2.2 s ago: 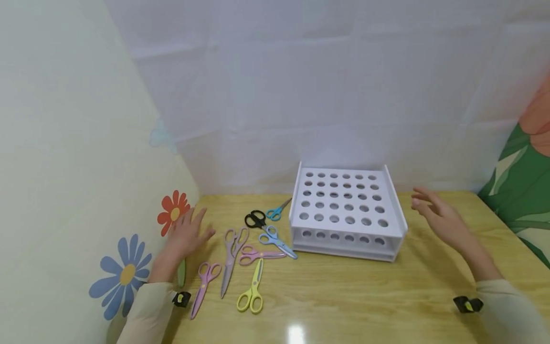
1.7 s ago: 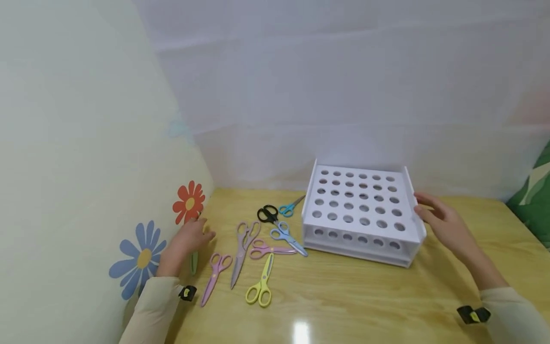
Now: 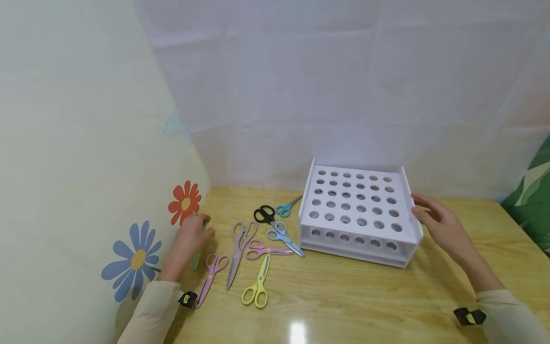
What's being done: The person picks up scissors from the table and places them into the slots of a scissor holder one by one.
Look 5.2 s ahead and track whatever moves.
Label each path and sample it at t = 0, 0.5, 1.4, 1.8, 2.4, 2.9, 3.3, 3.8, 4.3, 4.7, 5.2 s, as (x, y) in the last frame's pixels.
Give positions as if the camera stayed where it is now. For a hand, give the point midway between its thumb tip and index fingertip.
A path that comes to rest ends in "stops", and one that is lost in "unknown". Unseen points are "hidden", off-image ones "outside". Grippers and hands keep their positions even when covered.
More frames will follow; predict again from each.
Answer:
light green scissors: (198, 258) (211, 249) (214, 251) (213, 250) (215, 242) (226, 224) (235, 217) (259, 216) (285, 206) (299, 191) (306, 195)
left hand: (201, 224) (198, 222) (212, 236) (212, 234) (214, 226) (214, 212) (222, 208) (245, 208) (264, 199) (276, 189) (287, 195)

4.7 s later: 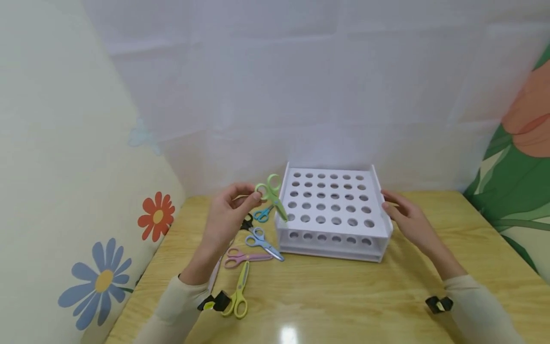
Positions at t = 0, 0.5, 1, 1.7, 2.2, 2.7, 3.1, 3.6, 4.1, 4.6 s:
light green scissors: (273, 195) (281, 198) (287, 206) (291, 215) stops
left hand: (249, 194) (261, 200) (267, 203) (269, 209) (271, 209) (261, 206) (251, 214) (244, 225) (244, 237) (245, 242)

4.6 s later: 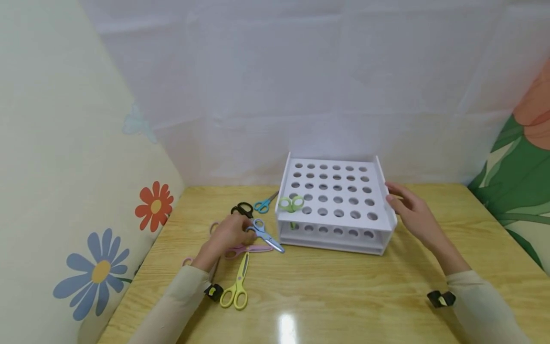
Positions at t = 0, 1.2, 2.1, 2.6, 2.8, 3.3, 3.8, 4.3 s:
light blue scissors: (265, 235) (268, 237) (272, 238) (269, 237) (268, 237) (267, 231) (275, 216) (276, 176)
left hand: (245, 234) (246, 231) (254, 226) (253, 225) (253, 224) (255, 217) (261, 203) (258, 164)

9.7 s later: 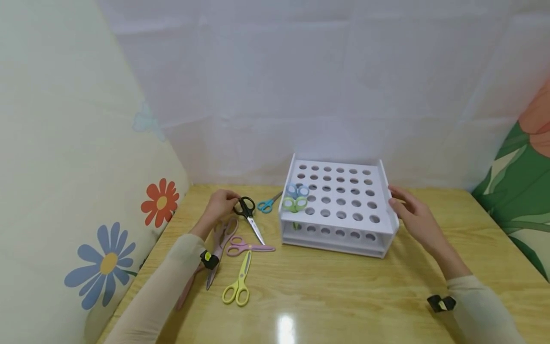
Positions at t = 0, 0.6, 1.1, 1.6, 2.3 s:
black-handled scissors: (249, 218) (246, 213) (244, 212) (246, 205) (253, 193)
left hand: (229, 199) (224, 191) (223, 189) (228, 182) (234, 164)

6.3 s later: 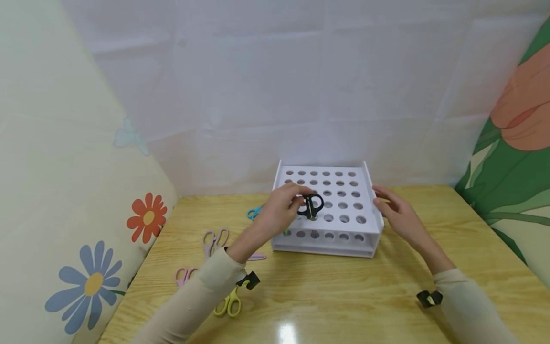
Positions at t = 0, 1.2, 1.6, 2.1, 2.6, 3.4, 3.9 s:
left hand: (299, 196) (279, 179) (258, 173) (250, 177) (246, 189) (249, 210) (250, 214)

